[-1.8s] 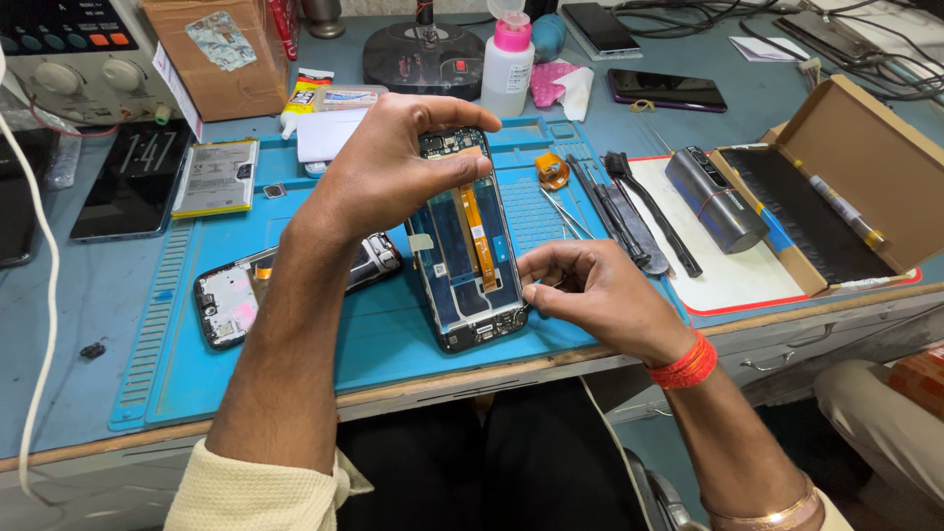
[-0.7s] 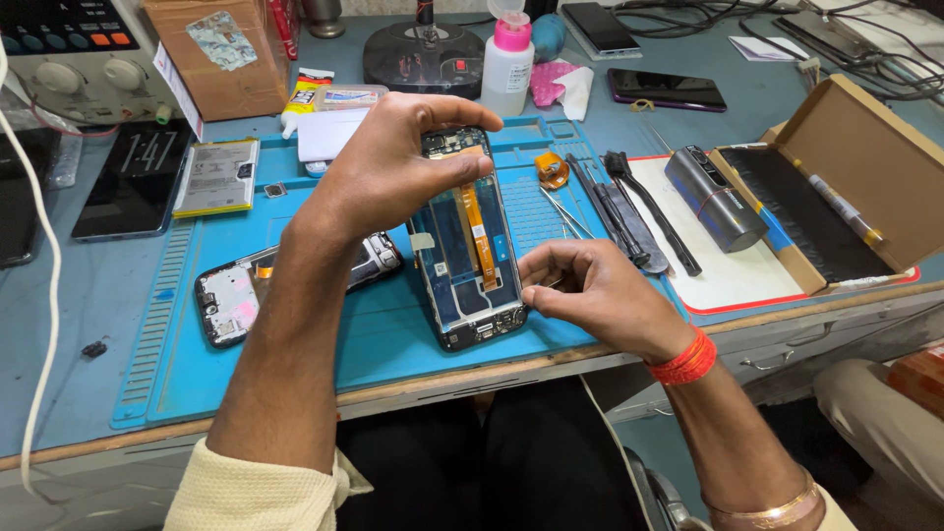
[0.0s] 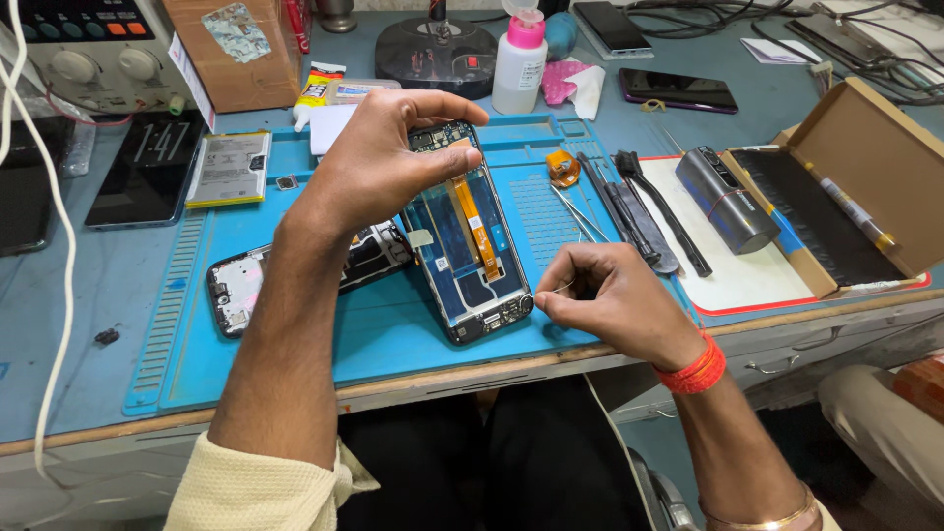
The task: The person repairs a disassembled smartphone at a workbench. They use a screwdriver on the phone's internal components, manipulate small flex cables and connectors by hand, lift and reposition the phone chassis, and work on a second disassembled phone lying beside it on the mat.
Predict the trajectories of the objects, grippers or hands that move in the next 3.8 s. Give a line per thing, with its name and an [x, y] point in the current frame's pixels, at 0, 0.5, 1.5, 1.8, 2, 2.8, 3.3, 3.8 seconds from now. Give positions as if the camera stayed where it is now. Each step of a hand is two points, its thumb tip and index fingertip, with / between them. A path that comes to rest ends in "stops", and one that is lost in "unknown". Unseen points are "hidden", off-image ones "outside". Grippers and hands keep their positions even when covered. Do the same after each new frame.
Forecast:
right hand: [539, 302]/[544, 303] [539, 289]/[530, 277] [534, 292]/[529, 297] stops

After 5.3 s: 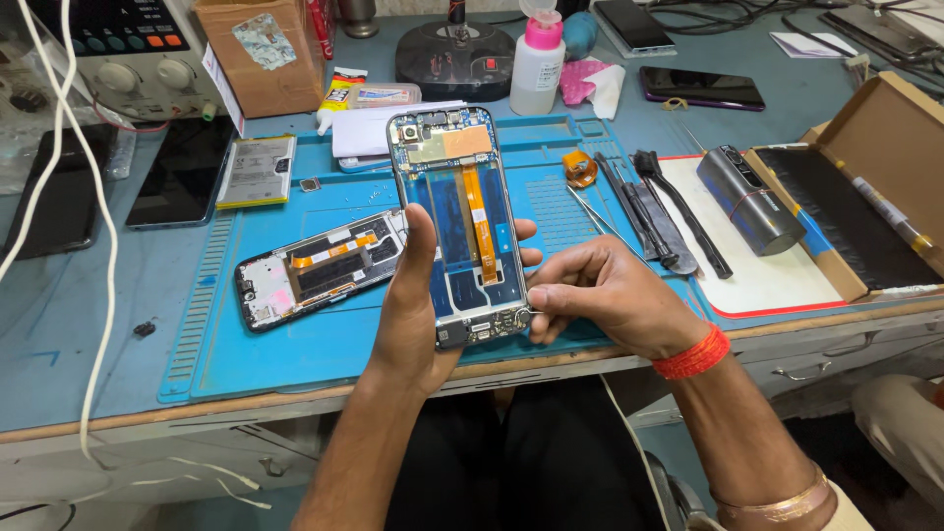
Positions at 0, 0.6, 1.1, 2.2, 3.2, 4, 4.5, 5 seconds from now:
open smartphone chassis with blue interior and orange flex cable: [462, 226] [455, 236] [451, 235] [453, 237] [445, 235] [449, 236] stops
left hand: [403, 218]/[499, 208] [402, 227]/[483, 210] [401, 226]/[485, 212] [418, 231]/[491, 221] [407, 232]/[480, 216] [426, 234]/[490, 221] [442, 231]/[502, 233] [441, 230]/[511, 242]
right hand: [538, 292]/[530, 302] [529, 298]/[524, 313] [529, 300]/[521, 310] [521, 302]/[528, 319] [528, 302]/[520, 313] [521, 307]/[528, 319] [527, 302]/[505, 296] [525, 295]/[520, 311]

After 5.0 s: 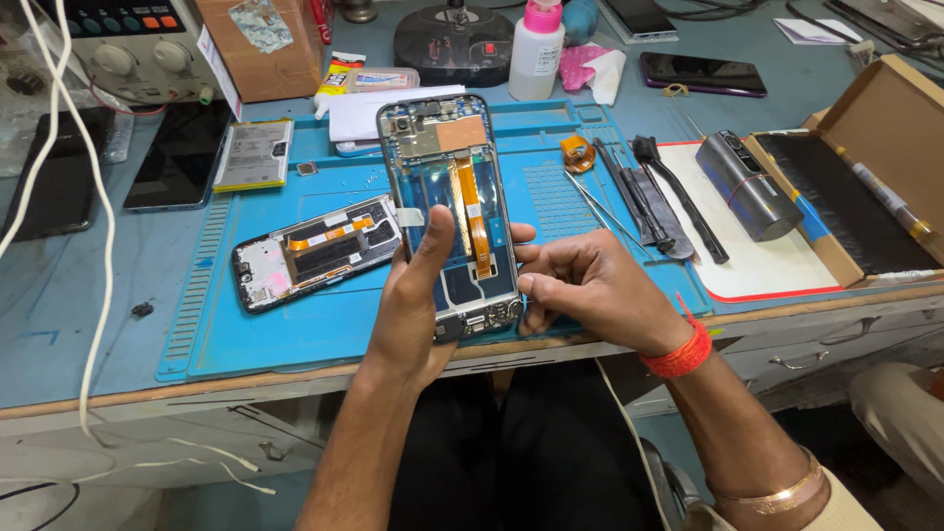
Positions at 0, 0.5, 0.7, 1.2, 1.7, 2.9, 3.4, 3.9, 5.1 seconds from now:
open smartphone chassis with blue interior and orange flex cable: [451, 217] [410, 212] [368, 210] [449, 226] [496, 267] [522, 277] [522, 276] [522, 275] [515, 277]
left hand: [437, 213]/[508, 227] [394, 208]/[443, 172] [342, 235]/[369, 170] [405, 257]/[429, 206] [405, 283]/[402, 230] [454, 285]/[430, 237] [435, 256]/[436, 230] [442, 243]/[434, 241] [429, 249]/[428, 254]
right hand: [522, 281]/[517, 297] [562, 236]/[550, 194] [595, 227]/[673, 131] [526, 305]/[572, 161] [576, 312]/[571, 179] [523, 201]/[524, 188] [510, 247]/[497, 238] [500, 251]/[494, 237] [486, 245]/[489, 237]

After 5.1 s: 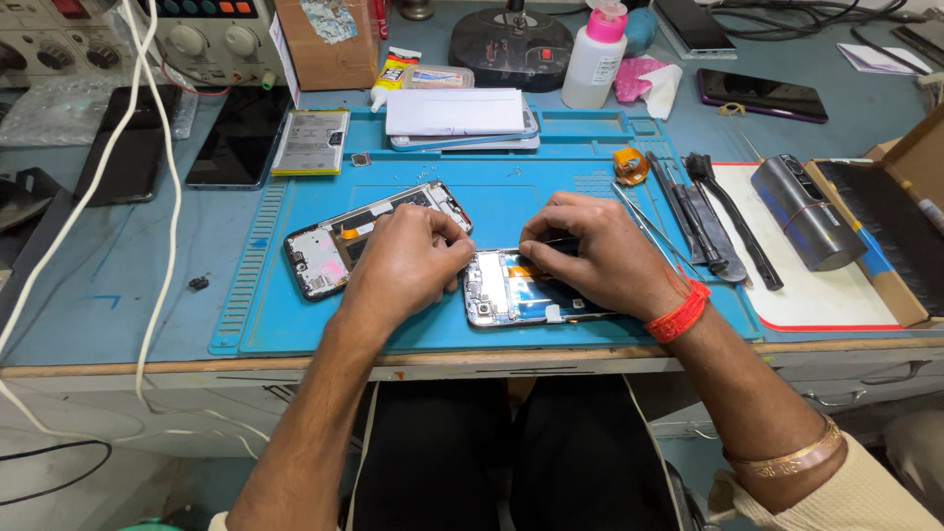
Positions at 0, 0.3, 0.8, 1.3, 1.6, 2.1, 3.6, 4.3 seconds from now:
left hand: [465, 249]/[463, 254] [467, 248]/[464, 254] [472, 249]/[467, 256] [466, 249]/[465, 253] [465, 242]/[469, 242] [469, 245]/[469, 251] [466, 244]/[479, 242] [473, 254]/[475, 242]
right hand: [523, 250]/[526, 243] [524, 252]/[526, 245] [524, 250]/[527, 241] [524, 247]/[527, 242] [525, 255]/[528, 248] [522, 270]/[523, 261] [522, 248]/[523, 240] [522, 252]/[529, 249]

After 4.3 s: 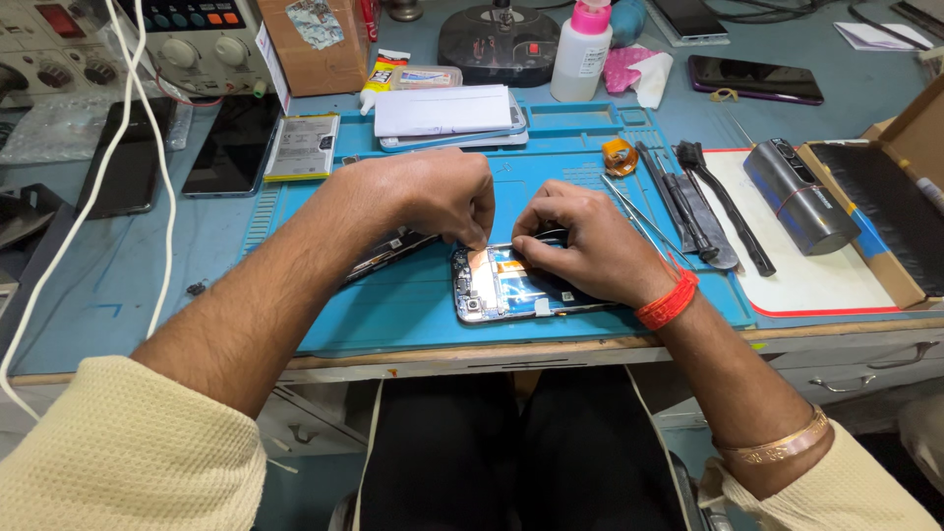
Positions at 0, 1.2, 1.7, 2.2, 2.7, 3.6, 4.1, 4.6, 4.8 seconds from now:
left hand: [469, 252]/[472, 240] [474, 252]/[471, 241] [472, 248]/[471, 239] [482, 246]/[476, 236] [487, 241]/[494, 239] [504, 238]/[508, 234] [500, 236]/[506, 236] [479, 247]/[483, 244] [475, 245]/[480, 243]
right hand: [518, 247]/[525, 245] [513, 239]/[520, 232] [519, 245]/[522, 238] [521, 246]/[522, 242] [531, 220]/[532, 215] [559, 178]/[562, 179] [555, 183]/[560, 185] stops

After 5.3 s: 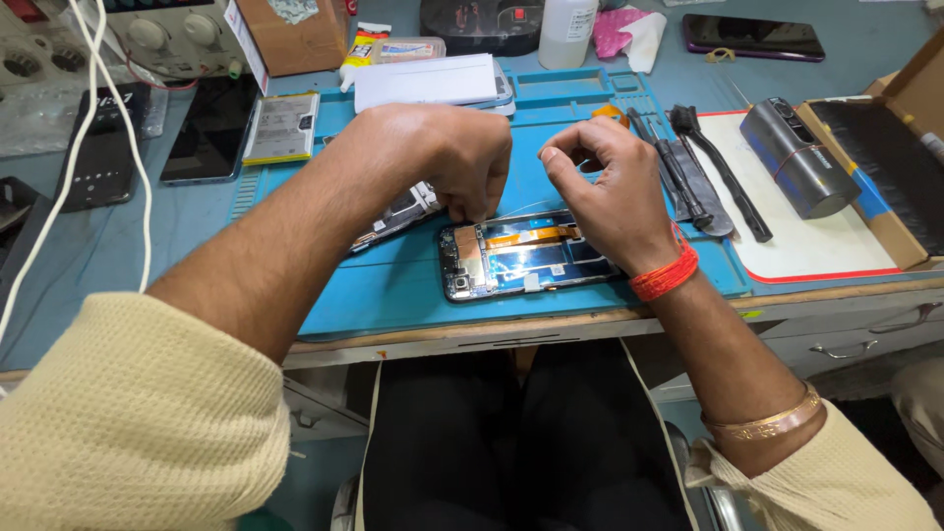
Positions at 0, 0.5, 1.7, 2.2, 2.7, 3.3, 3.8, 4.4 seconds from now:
open smartphone chassis with blue interior and orange flex cable: [528, 255] [531, 257] [500, 154] [521, 167] [518, 176] stops
left hand: [473, 218]/[476, 218] [477, 302]/[500, 188] [430, 152]/[435, 5] [539, 110]/[495, 26] [540, 125]/[518, 63] [547, 127]/[524, 67] stops
right hand: [545, 151]/[553, 154] [544, 154]/[549, 156] [575, 129]/[527, 141] [592, 127]/[543, 125] [579, 136]/[564, 123] [584, 129]/[574, 127] [590, 128]/[578, 127] [583, 135]/[573, 132]

